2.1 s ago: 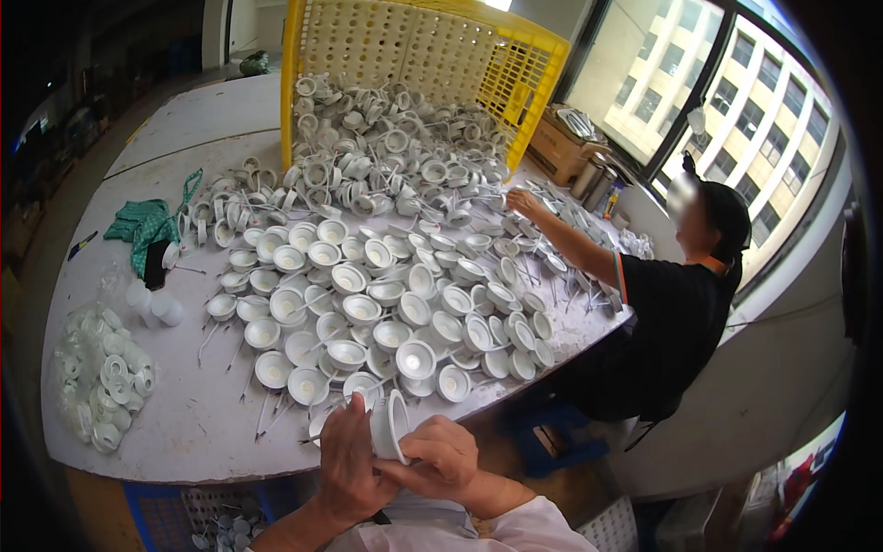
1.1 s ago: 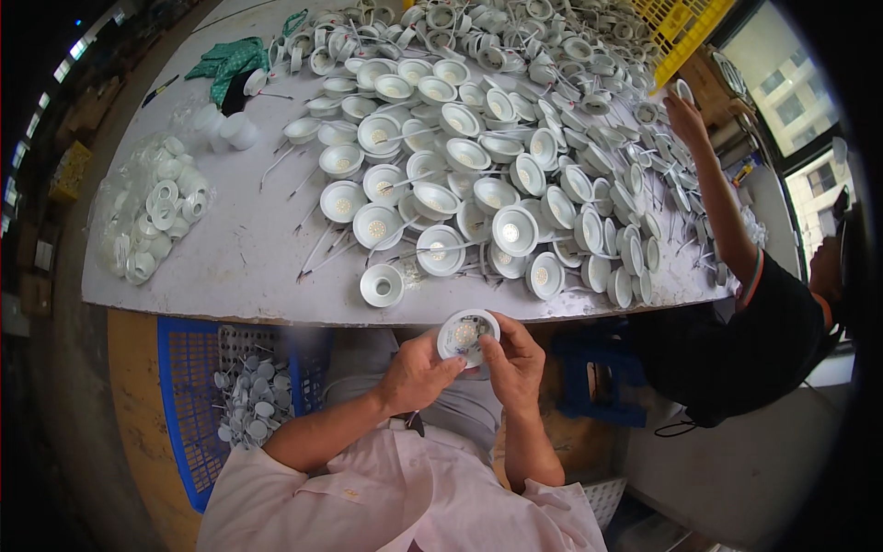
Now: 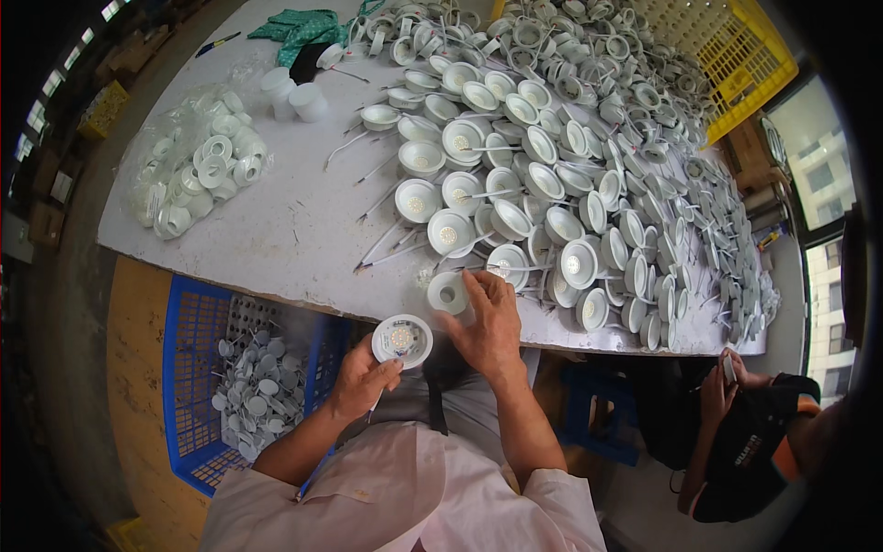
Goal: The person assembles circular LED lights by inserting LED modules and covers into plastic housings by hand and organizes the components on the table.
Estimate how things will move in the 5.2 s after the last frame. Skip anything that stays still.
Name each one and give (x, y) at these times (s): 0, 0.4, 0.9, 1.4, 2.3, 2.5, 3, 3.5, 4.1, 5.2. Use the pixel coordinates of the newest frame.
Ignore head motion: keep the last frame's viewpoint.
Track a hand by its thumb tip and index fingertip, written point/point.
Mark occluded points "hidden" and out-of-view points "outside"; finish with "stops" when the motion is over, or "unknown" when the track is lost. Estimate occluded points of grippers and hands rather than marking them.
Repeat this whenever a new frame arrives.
white round LED housing with wire: (402, 341) (401, 335) (422, 324) (434, 327) (438, 339) (437, 339) (426, 330) (363, 224) (382, 148) (377, 145)
white reflector cup: (447, 293) (450, 292) (471, 305) (436, 330) (438, 339) (438, 339) (426, 330) (363, 224) (382, 148) (377, 145)
left hand: (396, 360)/(400, 339) (396, 356)/(400, 329) (415, 342)/(419, 327) (423, 344)/(426, 333) (424, 349)/(425, 336) (424, 350)/(428, 337) (414, 344)/(418, 329) (352, 234)/(354, 234) (375, 152)/(366, 167) (336, 152)/(334, 136)
right hand: (440, 317)/(468, 274) (446, 311)/(469, 276) (463, 329)/(488, 287) (433, 362)/(449, 303) (453, 334)/(457, 327) (452, 335)/(458, 327) (437, 331)/(447, 322) (451, 320)/(471, 288) (438, 319)/(456, 282) (505, 60)/(512, 55)

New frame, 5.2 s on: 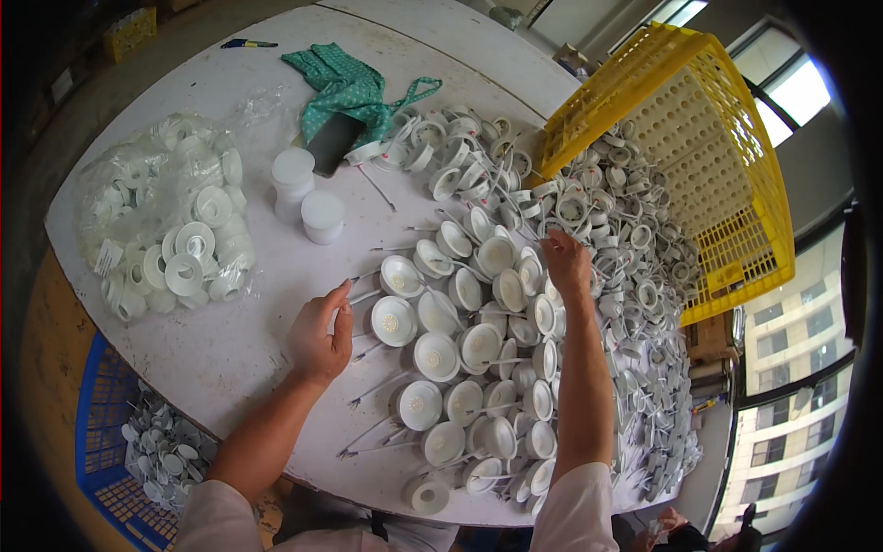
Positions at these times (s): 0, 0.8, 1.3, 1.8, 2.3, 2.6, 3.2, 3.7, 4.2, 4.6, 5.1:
white round LED housing with wire: hidden (572, 202) (602, 319) (466, 467) (431, 484) (423, 478) (342, 461) (363, 464) (385, 476) (391, 489) (387, 487)
white reflector cup: (428, 494) (428, 494) (428, 494) (428, 494) (428, 494) (428, 494) (428, 494) (434, 487) (412, 518) (401, 512) (395, 505)
left hand: (343, 306)/(346, 285) (352, 309)/(349, 286) (362, 327)/(356, 298) (478, 518)/(486, 488) (445, 551)/(443, 500) (436, 539)/(432, 494) (350, 506)/(347, 474) (364, 507)/(366, 480) (388, 513)/(390, 492) (390, 518)/(393, 501) (379, 511)/(386, 490)
right hand: (545, 240)/(552, 232) (564, 213)/(576, 211) (591, 355)/(599, 358) (457, 521)/(484, 531) (469, 528)/(488, 517) (460, 511)/(470, 501) (415, 498)/(439, 473) (424, 494)/(446, 473) (401, 529)/(424, 505) (413, 530)/(438, 501) (414, 512)/(422, 501)

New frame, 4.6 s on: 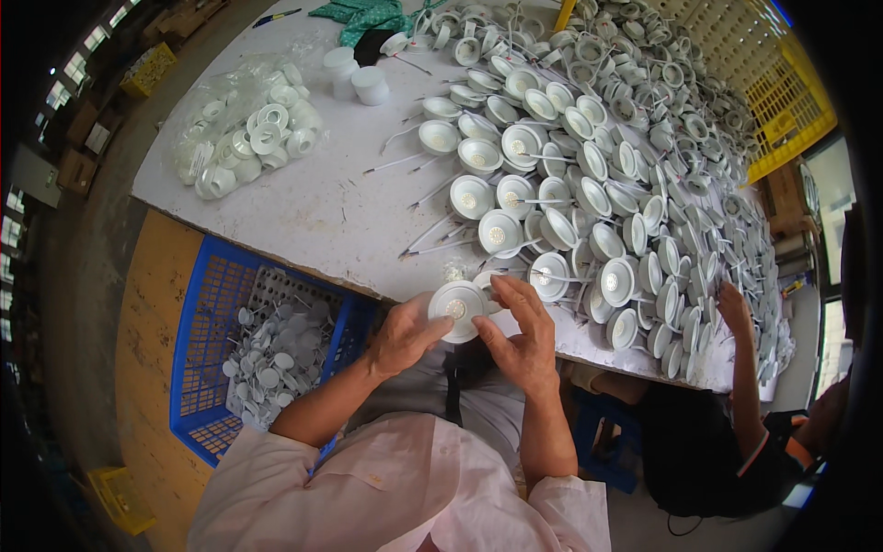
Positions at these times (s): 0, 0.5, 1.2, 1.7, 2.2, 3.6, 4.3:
white round LED housing with wire: (458, 310) (459, 316) (458, 319) (464, 316) (464, 317) (487, 83) (487, 81)
white reflector cup: (458, 310) (458, 316) (457, 319) (463, 316) (464, 317) (487, 84) (487, 81)
left hand: (447, 318)/(455, 309) (440, 323)/(449, 301) (442, 323)/(450, 306) (448, 341)/(454, 307) (443, 336)/(446, 326) (473, 84)/(462, 91) (463, 57)/(451, 60)
right hand: (470, 330)/(491, 283) (474, 314)/(481, 298) (467, 315)/(478, 303) (475, 320)/(488, 295) (457, 346)/(471, 294) (544, 338)/(560, 309) (563, 338)/(576, 312)

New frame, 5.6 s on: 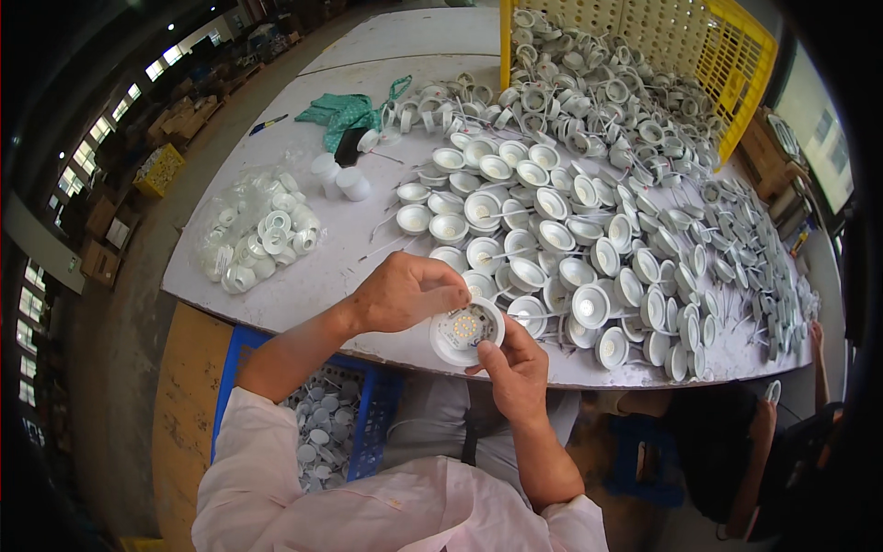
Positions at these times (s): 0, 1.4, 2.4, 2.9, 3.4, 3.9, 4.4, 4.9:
white round LED housing with wire: (466, 330) (426, 376) (434, 363) (445, 368) (447, 368) (444, 371) (449, 371) (440, 361)
white reflector cup: (472, 338) (472, 338) (470, 351) (445, 368) (449, 369) (446, 373) (450, 372) (441, 362)
left hand: (462, 311)/(463, 297) (418, 392)/(430, 381) (425, 376)/(437, 371) (443, 381)/(449, 382) (442, 381)/(448, 372) (437, 380)/(437, 380) (439, 387)/(443, 374) (427, 375)/(433, 362)
right hand: (477, 348)/(484, 309) (470, 364)/(489, 325) (468, 374)/(482, 334) (446, 396)/(453, 344) (466, 369)/(473, 348) (461, 370)/(467, 358) (465, 369)/(471, 359) (460, 363)/(465, 353)

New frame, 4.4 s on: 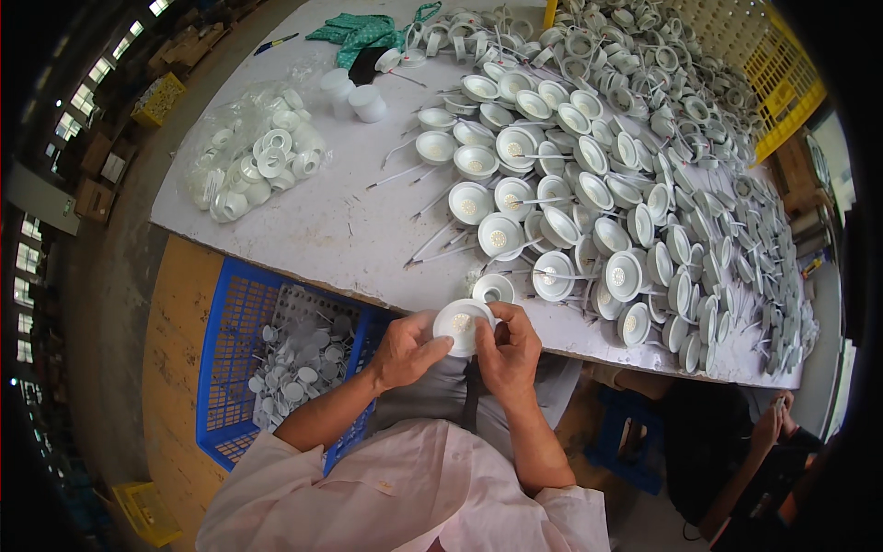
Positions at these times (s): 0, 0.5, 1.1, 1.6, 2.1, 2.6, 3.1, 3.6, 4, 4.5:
white round LED housing with wire: (464, 327) (455, 315) (443, 125) (469, 110) stops
white reflector cup: (464, 327) (454, 315) (443, 127) (469, 111) stops
white round LED housing with wire: (388, 59) (388, 59) (388, 59) (388, 59) (388, 59) (388, 52) (389, 45) (389, 37) (338, 191) (412, 320)
white reflector cup: (493, 291) (493, 291) (493, 291) (493, 291) (493, 291) (493, 291) (489, 298) (496, 295) (520, 270) (498, 315)
left hand: (447, 341)/(451, 325) (434, 326)/(441, 311) (428, 130)/(423, 136) (451, 102)/(442, 113) (449, 105)/(441, 114) (403, 57)/(395, 52) (388, 60)/(387, 63) (398, 49)/(385, 43) (352, 204)/(343, 161) (433, 349)/(405, 313)
right hand: (479, 324)/(487, 313) (472, 316)/(481, 305) (511, 325)/(525, 300) (502, 325)/(525, 284) (482, 324)/(506, 284) (489, 331)/(510, 290) (486, 335)/(503, 289) (488, 328)/(514, 286) (500, 293)/(537, 258) (476, 335)/(518, 284)

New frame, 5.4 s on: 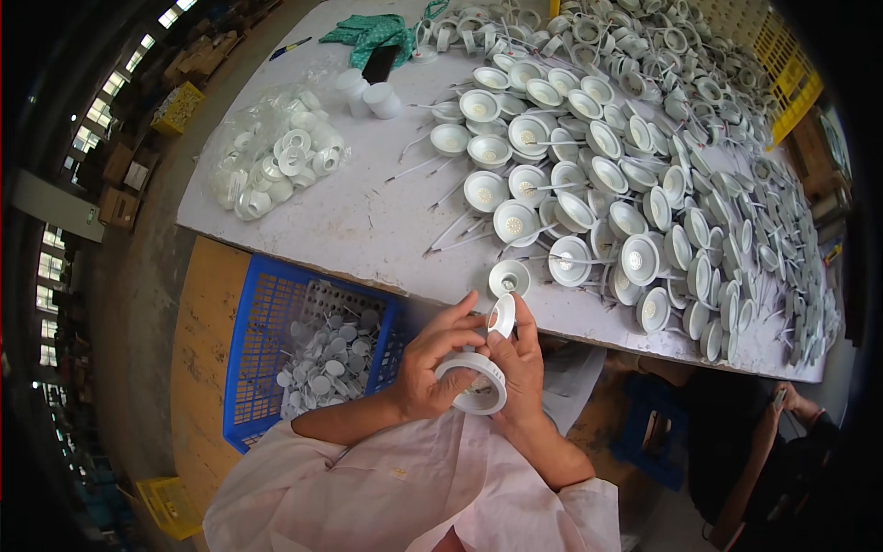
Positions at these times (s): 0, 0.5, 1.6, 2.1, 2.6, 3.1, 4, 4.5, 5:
white round LED housing with wire: (469, 384) (456, 367) (497, 393) (493, 386) (495, 350) (505, 347) (503, 342) (503, 345) (511, 342)
white reflector cup: (501, 317) (556, 325) (525, 343) (515, 333) (554, 351) (508, 342) (504, 340) (506, 343) (513, 341)
left hand: (480, 367)/(485, 326) (443, 350)/(465, 336) (497, 405)/(508, 377) (506, 395)/(511, 382) (487, 375)/(502, 345) (506, 371)/(514, 337) (494, 351)/(504, 336) (499, 356)/(504, 349) (497, 354)/(505, 347)
right hand: (491, 336)/(511, 295) (551, 331)/(568, 295) (527, 333)/(524, 326) (514, 326)/(512, 318) (551, 339)/(558, 319) (525, 339)/(526, 318) (520, 334)/(525, 325) (527, 335)/(532, 329) (528, 336)/(536, 326)

